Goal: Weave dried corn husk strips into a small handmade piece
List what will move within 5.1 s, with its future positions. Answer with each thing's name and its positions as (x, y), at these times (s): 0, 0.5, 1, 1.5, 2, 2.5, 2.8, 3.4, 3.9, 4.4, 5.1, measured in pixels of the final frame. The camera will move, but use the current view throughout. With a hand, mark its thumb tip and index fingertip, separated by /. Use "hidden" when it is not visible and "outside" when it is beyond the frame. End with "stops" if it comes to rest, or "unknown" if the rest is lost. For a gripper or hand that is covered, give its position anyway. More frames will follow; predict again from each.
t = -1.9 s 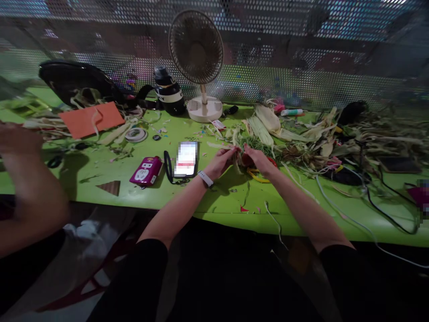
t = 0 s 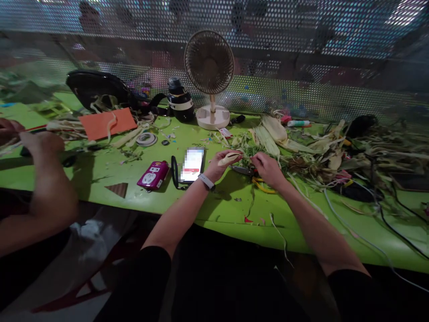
left hand: (242, 159)/(239, 154) (244, 164)/(242, 162) (243, 158)/(242, 156) (242, 155)/(241, 157) (243, 158)/(241, 160) (249, 162)/(245, 165) (246, 160)/(246, 162) (245, 159)/(244, 161) (245, 158)/(243, 160) (249, 169)/(248, 166) (244, 157)/(246, 150)
right hand: (250, 159)/(254, 166) (251, 154)/(251, 164) (252, 152)/(253, 157) (248, 152)/(250, 155) (247, 157)/(245, 151) (251, 149)/(253, 158) (252, 151)/(255, 157) (242, 166)/(243, 172) (239, 172)/(241, 176) (248, 162)/(248, 156) (262, 154)/(257, 155)

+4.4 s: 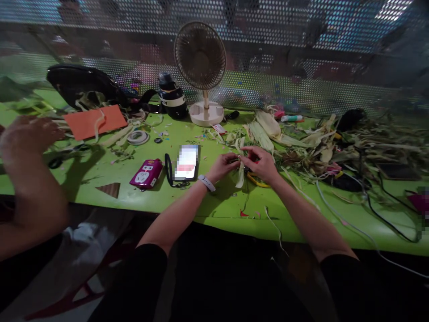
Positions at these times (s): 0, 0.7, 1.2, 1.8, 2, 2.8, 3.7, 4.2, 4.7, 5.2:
left hand: (244, 165)/(243, 162) (238, 152)/(240, 145) (241, 157)/(241, 147) (246, 167)/(246, 168) (248, 168)/(247, 170) (244, 161)/(242, 160) (239, 153)/(238, 150) (237, 153)/(235, 151) (240, 154)/(242, 155) (240, 152)/(242, 153)
right hand: (243, 157)/(242, 151) (256, 150)/(251, 151) (240, 164)/(241, 167) (239, 160)/(236, 161) (241, 157)/(238, 159) (245, 154)/(253, 158) (237, 162)/(243, 167) (240, 157)/(243, 155) (241, 159)/(244, 162) (246, 151)/(249, 153)

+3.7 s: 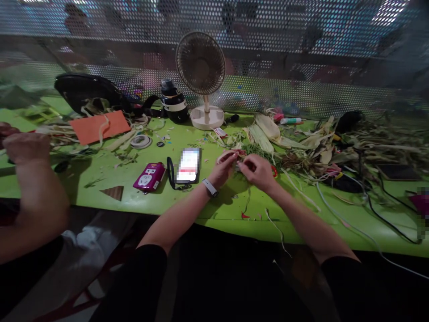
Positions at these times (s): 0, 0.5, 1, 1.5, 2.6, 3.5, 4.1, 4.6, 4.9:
woven corn husk strips: (238, 156) (240, 156) (243, 156) (245, 155) (246, 162) (245, 160) (247, 168) (247, 163) (249, 162)
left hand: (239, 155)/(238, 152) (237, 155)/(236, 153) (240, 156)/(242, 157) (240, 154)/(242, 155) (250, 165)/(247, 169) (248, 164)/(246, 162) (254, 175)/(248, 177) (247, 163)/(246, 166) (251, 167)/(249, 168)
right hand: (238, 164)/(243, 169) (240, 159)/(243, 157) (241, 161)/(244, 164) (246, 153)/(249, 155) (246, 154)/(248, 161) (250, 149)/(247, 153) (241, 159)/(238, 161) (245, 156)/(253, 159) (246, 153)/(251, 155)

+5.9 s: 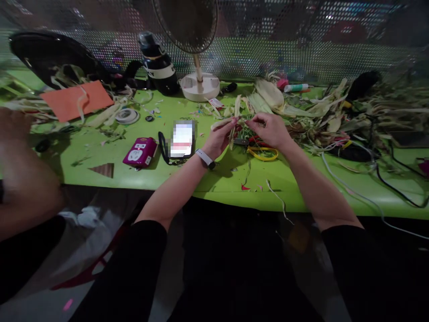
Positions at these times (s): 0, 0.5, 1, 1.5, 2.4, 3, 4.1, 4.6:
left hand: (236, 121)/(237, 120) (227, 116)/(229, 114) (232, 121)/(231, 111) (232, 122)/(230, 117) (239, 123)/(239, 122) (236, 122)/(233, 121) (240, 127)/(239, 121) (230, 118)/(226, 117)
right hand: (244, 120)/(251, 128) (254, 112)/(256, 111) (235, 130)/(242, 136) (236, 134)/(239, 136) (245, 119)/(244, 114) (240, 122)/(242, 120) (244, 120)/(245, 123) (240, 122)/(245, 123)

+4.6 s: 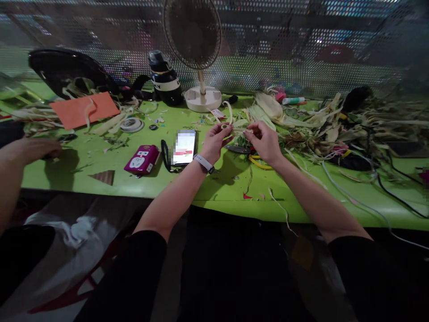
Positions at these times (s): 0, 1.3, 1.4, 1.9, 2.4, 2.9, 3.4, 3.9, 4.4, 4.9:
woven corn husk strips: (233, 127) (242, 133) (241, 130) (238, 132) (241, 138) (244, 145) (247, 149) (252, 161) (246, 148) (240, 134)
left hand: (232, 127)/(228, 126) (243, 135)/(237, 136) (239, 132)/(234, 134) (241, 136)/(238, 133) (242, 138)/(238, 139) (245, 139)/(240, 146) (249, 146)/(243, 150) (254, 155)/(249, 152) unknown
right hand: (242, 131)/(246, 132) (245, 129)/(248, 127) (245, 128)/(249, 123) (241, 135)/(241, 134) (241, 144)/(245, 138) (237, 121)/(239, 125) (230, 109)/(233, 110) (178, 142)/(178, 142) (228, 124)/(226, 126) (246, 140)/(248, 139)

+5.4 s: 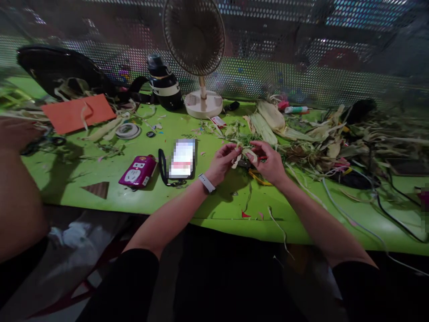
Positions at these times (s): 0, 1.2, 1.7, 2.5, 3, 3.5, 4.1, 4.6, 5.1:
left hand: (243, 150)/(237, 148) (245, 152)/(241, 150) (244, 152)/(238, 150) (246, 154)/(240, 152) (249, 157)/(244, 153) (248, 156)/(239, 151) (251, 162)/(244, 156) (250, 163)/(243, 156) (248, 163)/(244, 159)
right hand: (248, 155)/(246, 150) (250, 154)/(252, 156) (249, 154)/(250, 151) (249, 156)/(247, 154) (249, 157)/(249, 155) (248, 156)/(247, 155) (250, 157)/(251, 158) (247, 159)/(254, 149) (250, 161)/(251, 149)

